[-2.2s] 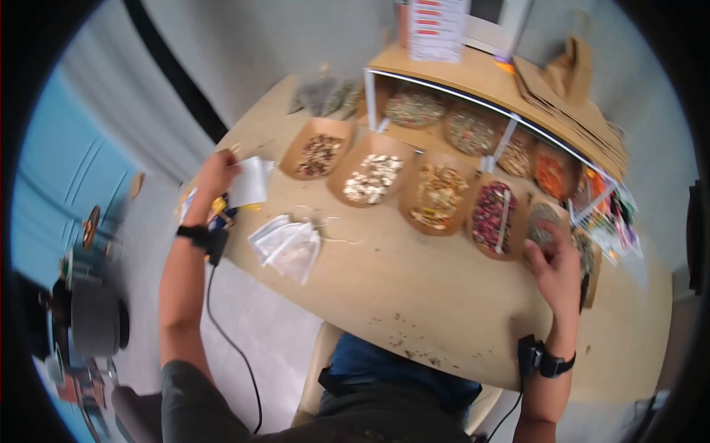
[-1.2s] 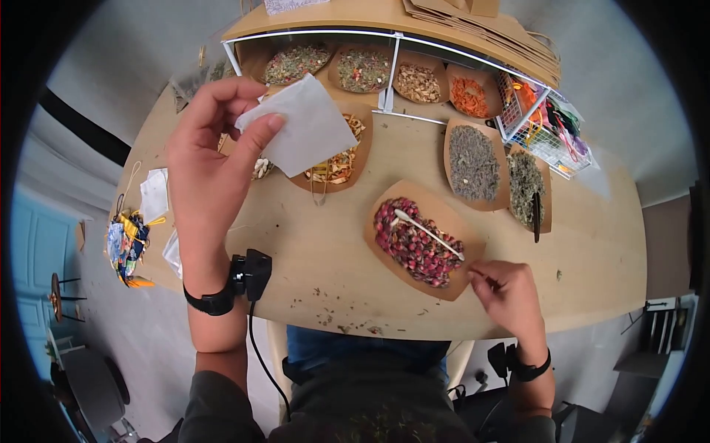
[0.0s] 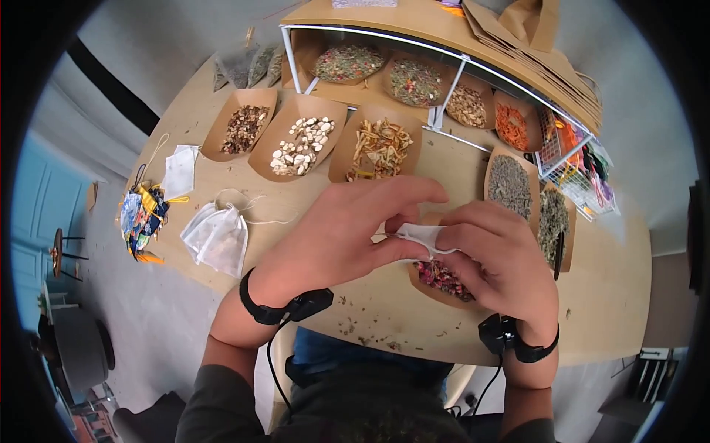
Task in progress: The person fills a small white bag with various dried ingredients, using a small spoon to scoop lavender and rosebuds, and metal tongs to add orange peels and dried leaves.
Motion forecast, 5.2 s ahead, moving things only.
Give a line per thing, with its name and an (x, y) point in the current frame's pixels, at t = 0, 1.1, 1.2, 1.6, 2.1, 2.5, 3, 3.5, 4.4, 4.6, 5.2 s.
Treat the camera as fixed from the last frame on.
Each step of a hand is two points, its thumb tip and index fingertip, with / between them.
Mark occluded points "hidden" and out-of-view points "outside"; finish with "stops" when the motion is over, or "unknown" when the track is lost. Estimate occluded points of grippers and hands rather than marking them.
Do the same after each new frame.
small white filter bag: (422, 238) (428, 268) (418, 261) (407, 243) (404, 253) (413, 276) (418, 259) (427, 258) stops
small white spoon: hidden hidden hidden hidden (457, 248) (466, 243) (480, 250) (485, 264) (485, 256) (468, 251) (494, 259)
left hand: (424, 258)/(437, 195) (410, 275)/(405, 251) (410, 268)/(406, 245) (392, 233)/(405, 227) (397, 248)/(405, 240) (403, 277)/(410, 264) (405, 257)/(415, 249) (414, 257)/(423, 248) (421, 256)/(430, 246) stops
right hand: (446, 259)/(441, 240) (452, 277)/(458, 267) (448, 276)/(454, 267) (452, 263)/(445, 252) (494, 261)/(494, 253) (503, 265)/(504, 260) (518, 263)/(512, 251) (516, 267)/(513, 263) (516, 258)/(516, 255) (503, 260)/(501, 252) (527, 261)/(525, 257)

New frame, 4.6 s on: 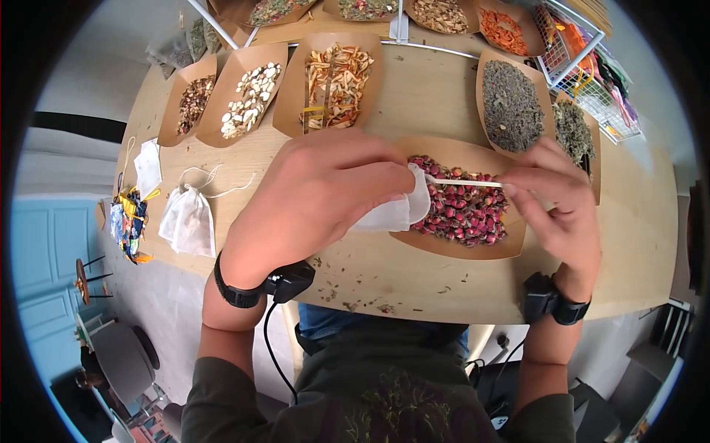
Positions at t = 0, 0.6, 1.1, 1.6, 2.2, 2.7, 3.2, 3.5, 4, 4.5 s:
small white filter bag: (397, 207) (397, 204) (392, 211) (384, 204) (379, 200) (379, 201) stops
small white spoon: (464, 183) (504, 191) (488, 190) (479, 171) (474, 169) (466, 186) (453, 187) (482, 171) (471, 190) (465, 190)
left hand: (390, 196)/(396, 184) (387, 197)/(394, 185) (383, 195)/(390, 186) (380, 194)/(383, 180) (365, 185)/(374, 176) (367, 186)/(376, 177) (370, 190)/(376, 176) stops
right hand: (512, 192)/(507, 181) (546, 191)/(543, 186) (528, 191)/(526, 188) (522, 190)/(519, 179) (520, 180)/(518, 172) (510, 193)/(510, 190) (505, 195)/(499, 186) (527, 188)/(522, 176) (510, 194)/(509, 190) (508, 194)/(505, 189)

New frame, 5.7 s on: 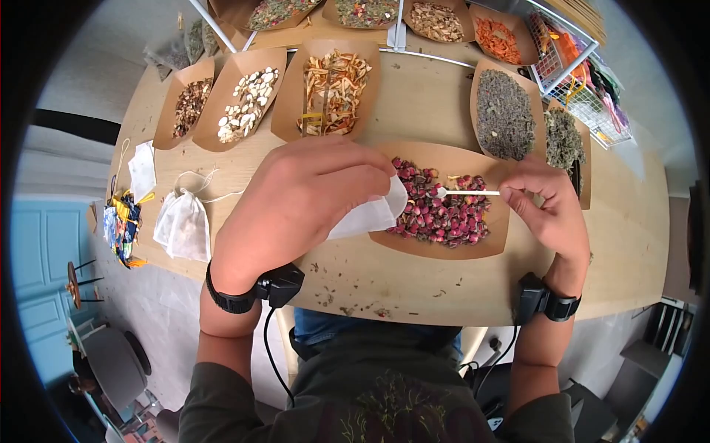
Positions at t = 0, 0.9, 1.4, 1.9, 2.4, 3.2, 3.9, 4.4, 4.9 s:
small white spoon: (472, 193) (469, 202) (467, 198) (436, 201) (463, 194) (465, 199) (476, 178) (464, 197) (459, 193)
right hand: (507, 193)/(503, 191) (511, 206)/(508, 203) (506, 199)/(502, 196) (486, 205)/(484, 197) (504, 194)/(501, 191) (503, 198)/(497, 196) (517, 188)/(517, 179) (503, 197)/(500, 194) (501, 198)/(496, 194)

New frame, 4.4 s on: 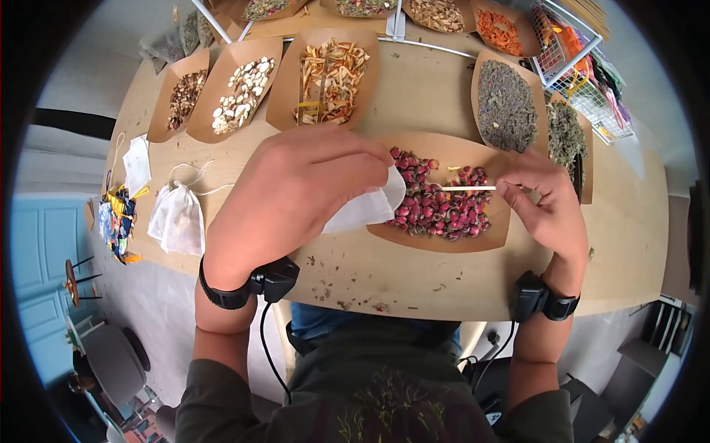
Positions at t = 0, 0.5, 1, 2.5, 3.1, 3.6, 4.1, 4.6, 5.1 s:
small white spoon: (465, 188) (461, 184) (497, 198) (462, 185) (484, 205) (475, 200) (470, 192) (474, 167) (470, 193)
right hand: (506, 189)/(502, 186) (503, 190)/(499, 186) (541, 198)/(538, 194) (516, 199)/(511, 192) (525, 210)/(518, 205) (512, 201)/(504, 196) (509, 192)/(505, 191) (516, 182)/(514, 177) (509, 197)/(501, 192)

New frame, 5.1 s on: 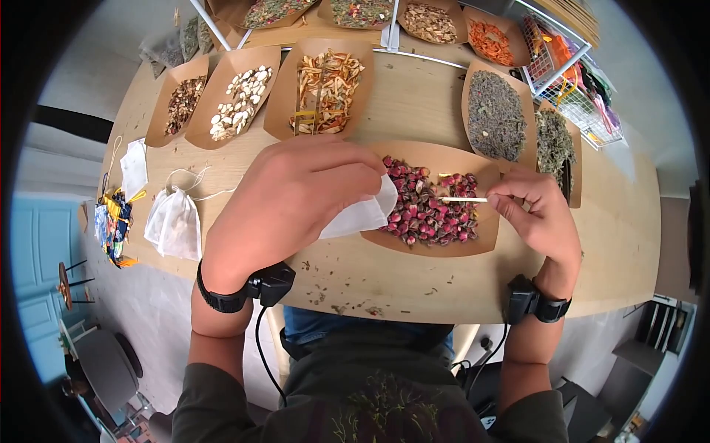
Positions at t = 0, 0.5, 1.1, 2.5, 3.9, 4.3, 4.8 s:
small white spoon: (459, 199) (454, 195) (454, 192) (449, 195) (462, 206) (459, 199) (469, 187)
right hand: (497, 202)/(490, 198) (492, 198)/(486, 194) (490, 199)/(485, 194) (486, 196)/(478, 195) (495, 206)/(489, 204) (497, 200)/(491, 199) (512, 197)/(508, 192)

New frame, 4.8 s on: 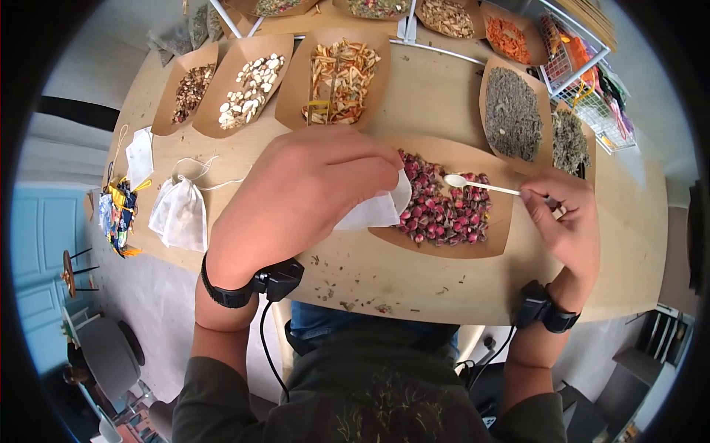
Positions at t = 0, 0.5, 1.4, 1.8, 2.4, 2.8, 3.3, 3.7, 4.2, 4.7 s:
small white spoon: (486, 186) (474, 206) (490, 185) (467, 198) (446, 185) (449, 211) (475, 193) (470, 196) (424, 208) (479, 198)
left hand: (371, 191)/(381, 180) (370, 187)/(380, 180) (370, 191)/(381, 180) (366, 191)/(381, 181) (372, 191)/(380, 179) (364, 192)/(353, 186) (363, 185)/(363, 181) (366, 196)/(376, 188) stops
right hand: (529, 198)/(525, 192) (513, 208)/(507, 206) (529, 192)/(523, 190) (502, 201)/(495, 199) (496, 203)/(490, 195) (500, 222)/(498, 217) (521, 201)/(516, 199) (505, 197)/(499, 198) (479, 213)/(471, 209) (521, 202)/(518, 201)

